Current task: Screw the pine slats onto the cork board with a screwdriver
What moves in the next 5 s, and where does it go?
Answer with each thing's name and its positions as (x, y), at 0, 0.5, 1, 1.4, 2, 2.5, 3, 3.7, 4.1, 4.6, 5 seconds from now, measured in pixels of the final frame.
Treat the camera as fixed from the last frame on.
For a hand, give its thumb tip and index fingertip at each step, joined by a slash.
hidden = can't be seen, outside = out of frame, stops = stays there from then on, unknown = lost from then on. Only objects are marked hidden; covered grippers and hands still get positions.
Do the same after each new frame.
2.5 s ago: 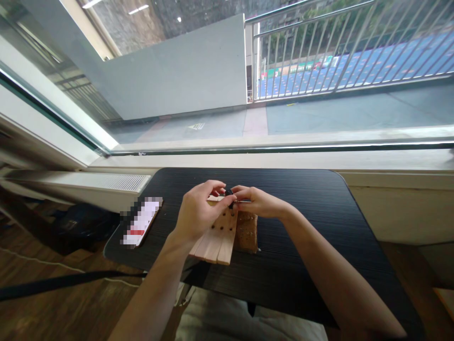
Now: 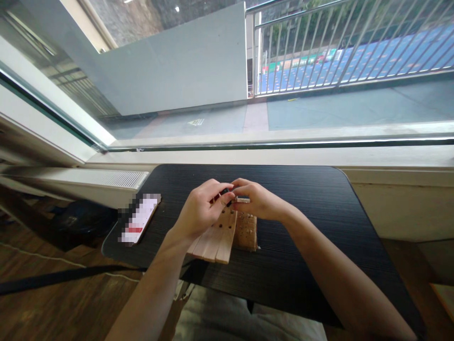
left hand: (231, 194)/(235, 189) (230, 194)/(228, 183) (229, 193)/(224, 193) (227, 191)/(228, 189) (227, 193)/(233, 186) (229, 195)/(220, 195) (227, 193)/(222, 193) (229, 195)/(228, 190) (228, 197)/(233, 193) (232, 197)/(224, 191) (229, 195)/(225, 193)

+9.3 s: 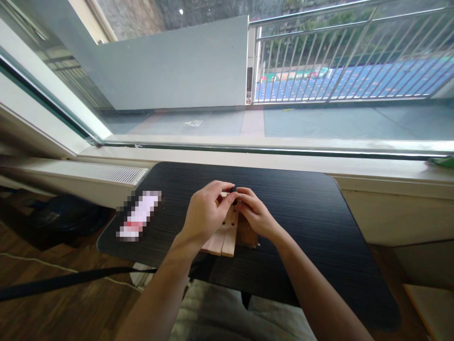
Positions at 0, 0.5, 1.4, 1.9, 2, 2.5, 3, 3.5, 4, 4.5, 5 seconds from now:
black-handled screwdriver: (233, 192) (234, 194) (233, 192) (233, 193) (233, 193) (233, 194) (236, 196) (284, 216) (284, 219) (279, 222) (274, 224)
small dark screw: hidden hidden hidden hidden hidden hidden hidden hidden (189, 219) (215, 210) (234, 222)
left hand: (234, 193)/(234, 188) (234, 194)/(236, 188) (239, 192)/(234, 187) (236, 193)/(235, 187) (236, 193)/(236, 187) (237, 196)/(236, 188) (203, 196)/(205, 186) (186, 224)/(191, 219) (185, 221)/(188, 221) (213, 212)/(217, 213) (233, 220)/(235, 222)
right hand: (237, 204)/(227, 199) (236, 205)/(228, 200) (235, 204)/(231, 201) (236, 204)/(226, 200) (236, 204)/(226, 200) (236, 205)/(227, 201) (235, 203)/(230, 201) (278, 218)/(279, 213) (278, 223)/(277, 217) (273, 226)/(271, 221) (268, 230)/(265, 228)

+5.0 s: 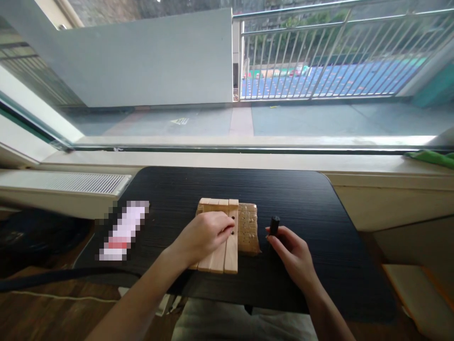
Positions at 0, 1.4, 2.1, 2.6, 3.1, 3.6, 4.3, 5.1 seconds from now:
black-handled screwdriver: (274, 228) (254, 219) (248, 215) (249, 216) (244, 221) (242, 220) (237, 225) (235, 219)
left hand: (232, 229)/(234, 230) (236, 233)/(235, 238) (235, 233)/(233, 237) (235, 233)/(234, 238) (232, 232)/(229, 240) (231, 230)/(233, 232) (232, 231)/(229, 233) (218, 215)/(226, 208)
right hand: (269, 236)/(265, 232) (243, 224)/(242, 223) (238, 224)/(238, 224) (237, 223)/(240, 223) (234, 228)/(235, 229) (232, 230)/(234, 229) (226, 234)/(229, 233) (228, 229)/(227, 229)

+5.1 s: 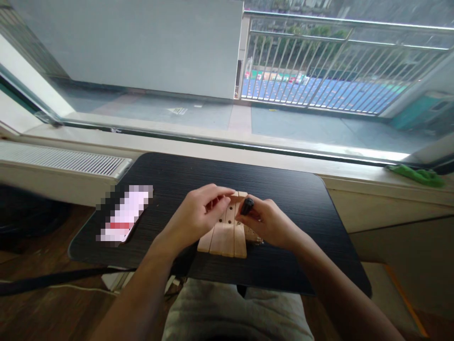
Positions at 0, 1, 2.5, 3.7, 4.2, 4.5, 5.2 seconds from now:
left hand: (233, 202)/(240, 196) (249, 209)/(255, 198) (247, 204)/(254, 197) (249, 199)/(250, 189) (248, 202)/(253, 190) (252, 204)/(251, 183) (250, 201)/(252, 191)
right hand: (239, 217)/(237, 216) (246, 214)/(235, 214) (242, 214)/(231, 209) (244, 212)/(229, 203) (242, 214)/(229, 207) (241, 214)/(230, 208) (243, 213)/(232, 205)

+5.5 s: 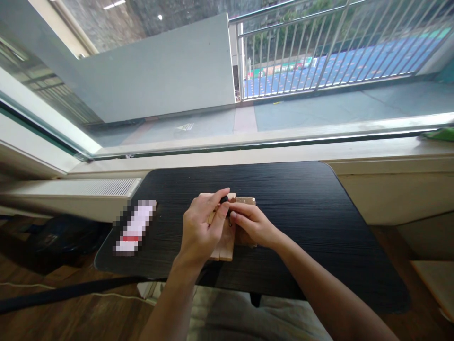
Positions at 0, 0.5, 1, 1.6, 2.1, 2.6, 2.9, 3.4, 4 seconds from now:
right hand: (227, 214)/(216, 208) (225, 216)/(218, 212) (224, 216)/(220, 212) (225, 215)/(215, 212) (224, 218)/(215, 212) (227, 215)/(216, 208) (226, 216)/(214, 209) (225, 218)/(221, 217) (228, 216)/(220, 212)

